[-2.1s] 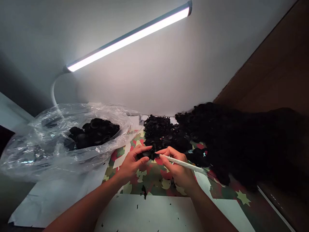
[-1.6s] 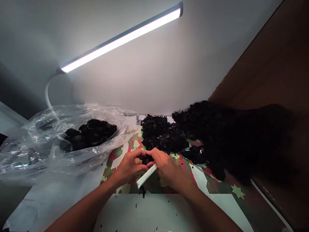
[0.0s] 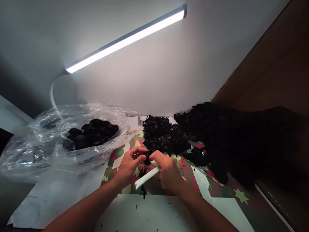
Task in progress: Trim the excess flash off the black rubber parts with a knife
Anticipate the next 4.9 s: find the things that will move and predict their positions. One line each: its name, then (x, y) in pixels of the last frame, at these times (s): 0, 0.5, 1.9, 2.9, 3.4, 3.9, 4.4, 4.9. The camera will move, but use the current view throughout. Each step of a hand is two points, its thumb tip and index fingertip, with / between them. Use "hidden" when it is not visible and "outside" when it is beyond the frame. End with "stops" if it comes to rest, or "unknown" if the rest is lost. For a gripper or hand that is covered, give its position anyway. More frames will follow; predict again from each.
white-handled knife: (147, 177) (165, 150) (147, 198) (169, 150) (167, 149) (176, 145) (168, 155) (171, 158)
round black rubber part: (147, 159) (147, 155) (135, 149) (148, 159) (148, 158) (142, 152) (145, 154) (144, 155)
left hand: (147, 156)/(148, 152) (149, 161)/(151, 149) (132, 148)/(136, 144) (146, 160)/(145, 154) (145, 157)/(146, 151) (137, 146)/(147, 146) (140, 152)/(147, 148) (139, 152)/(148, 149)
right hand: (148, 163)/(150, 163) (155, 155)/(154, 155) (151, 170)/(154, 181) (154, 153)/(154, 167) (154, 152)/(152, 166) (163, 147)/(160, 160) (151, 157)/(152, 157) (153, 157)/(152, 158)

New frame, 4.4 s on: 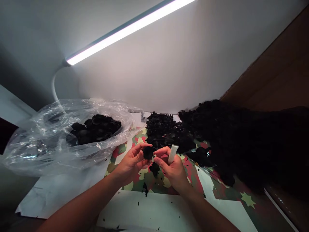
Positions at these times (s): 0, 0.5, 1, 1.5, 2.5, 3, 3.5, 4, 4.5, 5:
white-handled knife: (172, 154) (175, 158) (181, 141) (181, 158) (177, 156) (165, 169) (170, 147) (181, 141) (193, 146) (184, 163)
left hand: (143, 151)/(150, 146) (143, 150)/(151, 147) (145, 153)/(150, 147) (148, 154)/(153, 150) (147, 151)/(151, 149) (150, 155)/(150, 148) (154, 164)/(151, 149) (115, 136)/(115, 125) (153, 147)/(154, 143) (157, 146)/(150, 150)
right hand: (155, 156)/(155, 155) (157, 156)/(156, 157) (168, 143)/(160, 146) (161, 155)/(159, 155) (161, 156)/(162, 159) (160, 161)/(159, 164) (157, 156)/(157, 162) (171, 141)/(162, 147) (174, 134)/(166, 137) (164, 148)/(166, 154)

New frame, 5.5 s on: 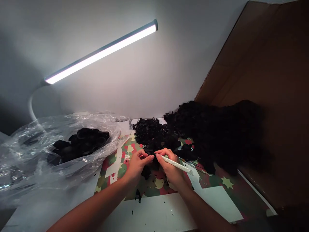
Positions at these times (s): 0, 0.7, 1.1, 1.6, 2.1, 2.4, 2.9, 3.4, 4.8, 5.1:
white-handled knife: (175, 164) (170, 166) (184, 159) (175, 155) (167, 160) (173, 144) (175, 156) (171, 150) (172, 158) (165, 173)
round black rubber part: (153, 159) (154, 155) (146, 150) (144, 147) (145, 148) (147, 154) (144, 149) (147, 154) stops
left hand: (154, 155)/(147, 159) (153, 153)/(147, 159) (145, 149)/(140, 153) (146, 149)/(141, 142) (147, 148)/(144, 140) (147, 157)/(144, 151) (144, 152)/(141, 147) (144, 155)/(146, 155) (145, 152)/(143, 149) (147, 153)/(142, 150)
right hand: (158, 153)/(159, 160) (162, 151)/(159, 154) (169, 149)/(170, 154) (155, 147)/(156, 152) (150, 150)/(149, 153) (167, 136)/(165, 138) (154, 148)/(156, 154) (152, 148)/(156, 154) (152, 152)/(152, 157) (152, 152)/(150, 158)

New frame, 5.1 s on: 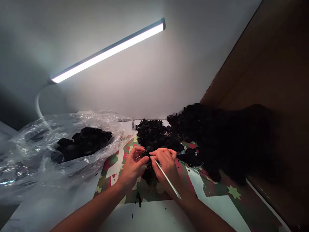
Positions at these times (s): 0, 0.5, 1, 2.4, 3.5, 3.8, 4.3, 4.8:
white-handled knife: (167, 178) (182, 163) (152, 175) hidden (161, 159) (162, 159) (153, 157) (155, 154)
round black rubber part: (147, 156) (145, 154) (145, 156) (147, 155) (141, 153) (142, 152) (142, 154) (143, 157)
left hand: (149, 156)/(143, 152) (141, 152)/(143, 151) (148, 157)/(145, 152) (145, 155)/(144, 152) (139, 146)/(142, 151) (142, 151)/(145, 149) (145, 157)/(146, 147) (146, 159)/(146, 158)
right hand: (154, 155)/(152, 161) (164, 149)/(162, 153) (149, 158)/(146, 162) (151, 157)/(148, 157) (159, 152)/(159, 157) (157, 153)/(150, 150) (149, 157)/(146, 161) (149, 158)/(148, 162)

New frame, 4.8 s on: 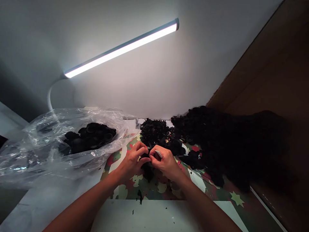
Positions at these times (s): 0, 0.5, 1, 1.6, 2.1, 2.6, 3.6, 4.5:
white-handled knife: (158, 153) (159, 150) (161, 153) (164, 142) (178, 149) (184, 154) (183, 156) (173, 170)
round black rubber part: (147, 155) (150, 152) (151, 154) (146, 165) (149, 151) (147, 151) (147, 153) (146, 154)
left hand: (149, 157)/(150, 157) (149, 154)/(146, 154) (149, 160)/(149, 163) (149, 173)/(145, 174) (148, 155)/(148, 148) (145, 145)/(145, 150) (150, 154)/(151, 149) (150, 156)/(151, 147)
right hand: (152, 156)/(152, 160) (157, 150)/(155, 151) (152, 157)/(155, 160) (163, 144)/(164, 147) (165, 145)/(161, 145) (179, 142)/(166, 149) (177, 146)/(163, 147) (156, 158)/(155, 161)

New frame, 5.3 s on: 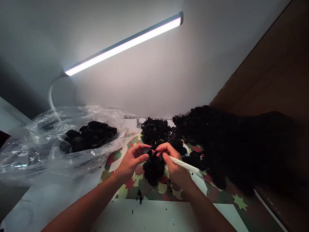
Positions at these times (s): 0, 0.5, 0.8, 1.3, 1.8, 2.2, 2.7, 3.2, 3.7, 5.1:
white-handled knife: (182, 164) (173, 168) (159, 178) (152, 177) (187, 151) (154, 165) (152, 179) (139, 194) (162, 170) hidden
round black rubber part: (147, 152) (149, 155) (147, 158) (147, 158) (147, 153) (149, 156) (148, 158) (145, 163) (144, 153) (147, 161)
left hand: (150, 154)/(151, 147) (153, 159)/(152, 151) (153, 162)/(152, 155) (151, 164)/(153, 157) (150, 156)/(153, 147) (153, 159)/(156, 151) (153, 162)/(156, 157) (145, 154)/(145, 164) (140, 149)/(148, 149) (154, 163)/(147, 162)
right hand: (163, 153)/(159, 154) (162, 150)/(156, 153) (157, 157)/(151, 158) (161, 157)/(157, 162) (171, 145)/(166, 151) (153, 156)/(155, 162) (153, 158)/(157, 168) (147, 164)/(147, 175) (161, 154)/(163, 168) (158, 157)/(156, 162)

